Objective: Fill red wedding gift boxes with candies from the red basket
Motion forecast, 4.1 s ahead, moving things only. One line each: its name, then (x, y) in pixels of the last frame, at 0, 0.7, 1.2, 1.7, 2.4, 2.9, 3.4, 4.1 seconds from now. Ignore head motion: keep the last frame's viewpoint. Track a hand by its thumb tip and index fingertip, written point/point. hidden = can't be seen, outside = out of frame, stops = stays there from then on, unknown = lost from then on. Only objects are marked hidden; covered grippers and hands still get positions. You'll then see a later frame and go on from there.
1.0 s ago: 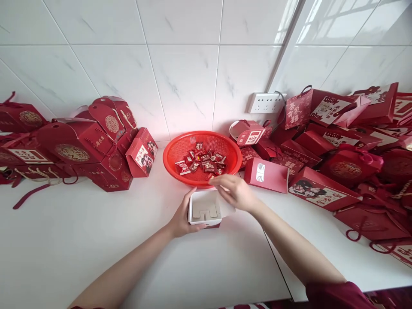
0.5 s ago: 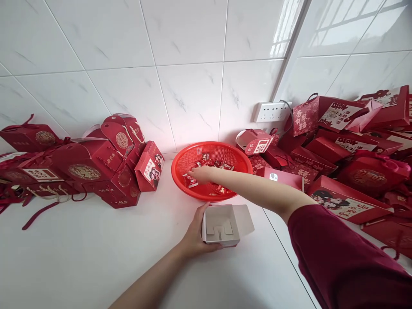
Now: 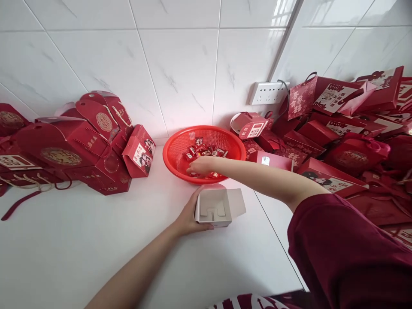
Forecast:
orange-red wrapped candy: hidden hidden hidden hidden (216, 163) (220, 196) (220, 212) (220, 212)
right hand: (198, 175)/(192, 175) (229, 189)/(221, 182) unknown

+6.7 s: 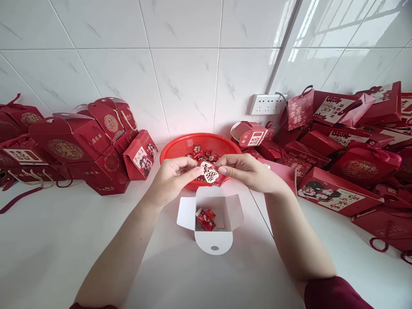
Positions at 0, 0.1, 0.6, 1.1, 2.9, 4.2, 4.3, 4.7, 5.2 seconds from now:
red gift box with rounded flaps and gold emblem: (212, 220) (212, 220) (212, 220) (212, 220) (214, 219) (214, 226) (213, 224) (214, 226) (214, 228)
red candy packet with white label: (209, 173) (208, 178) (214, 160) (214, 163) (221, 189) (218, 231) hidden hidden hidden
left hand: (205, 169)/(205, 174) (206, 170)/(206, 175) (208, 170)/(209, 174) (205, 167)/(200, 178) (205, 200)/(192, 202) (190, 239)/(204, 214) (199, 255)/(208, 218) (202, 234)/(207, 220) (202, 236)/(206, 214)
right hand: (219, 171)/(218, 177) (218, 182)/(217, 185) (211, 177)/(211, 171) (208, 175)/(211, 175) (225, 179)/(226, 186) (246, 219)/(231, 199) (240, 249)/(222, 210) (223, 234)/(218, 215) (222, 227)/(225, 192)

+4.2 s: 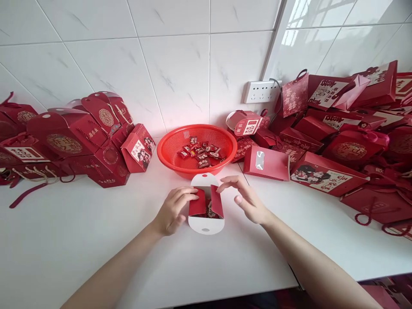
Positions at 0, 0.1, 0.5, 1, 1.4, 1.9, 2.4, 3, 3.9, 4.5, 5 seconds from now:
red gift box with rounded flaps and gold emblem: (206, 206) (206, 205) (207, 207) (208, 209) (207, 210) (151, 191) (97, 202) (101, 193) stops
red paper gift pouch with window: (267, 163) (267, 163) (267, 163) (267, 163) (267, 163) (267, 163) (267, 163) (267, 163) (265, 162) (259, 165) (262, 160)
left hand: (185, 218)/(199, 198) (194, 232)/(202, 202) (196, 215)/(202, 203) (197, 217)/(200, 198) (201, 229)/(205, 201) (145, 201)/(142, 182) (104, 202)/(94, 194) (111, 193)/(86, 183) unknown
right hand: (235, 198)/(222, 182) (228, 224)/(214, 193) (215, 214)/(210, 198) (215, 208)/(217, 177) (215, 209)/(209, 210) (221, 210)/(212, 206) (217, 220)/(208, 221) (216, 222)/(205, 224) (283, 172)/(287, 175) (280, 169)/(286, 172) (282, 156)/(282, 158)

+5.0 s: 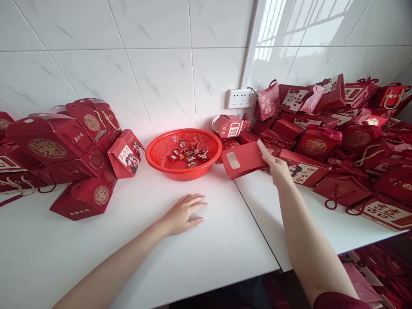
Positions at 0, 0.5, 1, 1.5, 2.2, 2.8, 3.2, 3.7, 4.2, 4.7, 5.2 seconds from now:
red paper gift pouch with window: (245, 160) (204, 200) (200, 200) (197, 204) (183, 195) (176, 203) (180, 208) (189, 207) (176, 186) (181, 183) (180, 184)
left hand: (203, 219)/(209, 206) (195, 190)/(205, 184) (183, 209)/(192, 214) (188, 218)/(182, 218) (177, 218)/(187, 198) (167, 212)/(172, 213) (177, 195)/(180, 195) (184, 198)/(184, 203) (176, 185)/(174, 184) (182, 183)/(176, 175) (175, 171)/(166, 184)
right hand: (261, 154)/(262, 156) (214, 188)/(208, 183) (214, 209)/(209, 203) (212, 215)/(209, 209) (191, 159)/(186, 155) (187, 173)/(187, 170) (198, 153)/(192, 154) (189, 173)/(187, 171) (184, 158)/(182, 157) (187, 150)/(174, 139) (187, 160)/(172, 153)

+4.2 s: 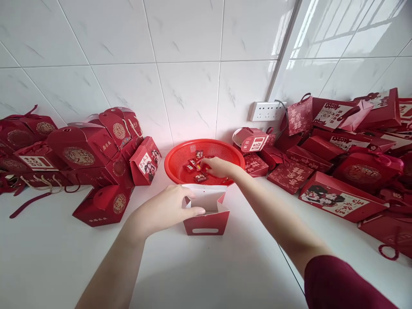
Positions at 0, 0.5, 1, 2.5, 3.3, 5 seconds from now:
red paper gift pouch with window: (206, 212) (208, 207) (208, 209) (213, 219) (219, 235) (203, 226)
red candy with gold print: (204, 165) (216, 167) (208, 176) hidden (211, 233) (211, 233)
dark red candy with white print: hidden hidden hidden (216, 167) (239, 230) hidden
left hand: (203, 208)/(197, 203) (209, 205)/(199, 191) (201, 189)/(190, 202) (203, 218)/(207, 218) (212, 248)/(210, 228) (187, 236)/(195, 225)
right hand: (205, 171)/(202, 169) (221, 172)/(210, 159) (218, 181)/(203, 173) (213, 171)/(213, 169) (270, 225)/(248, 235) unknown

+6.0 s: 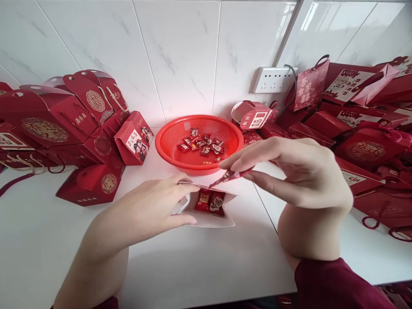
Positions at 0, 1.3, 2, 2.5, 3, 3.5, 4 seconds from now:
red paper gift pouch with window: (209, 206) (204, 198) (203, 195) (205, 196) (207, 203) (204, 195) (214, 208)
left hand: (196, 217)/(197, 199) (188, 191)/(195, 174) (198, 183)/(188, 186) (205, 184)/(204, 188) (197, 176)/(194, 161) (196, 174)/(187, 169) (199, 213)/(209, 216)
right hand: (252, 176)/(236, 173) (225, 183)/(211, 170) (215, 181)/(221, 183) (212, 191)/(208, 184) (208, 168)/(219, 178) (206, 177)/(214, 181) (217, 193)/(239, 204)

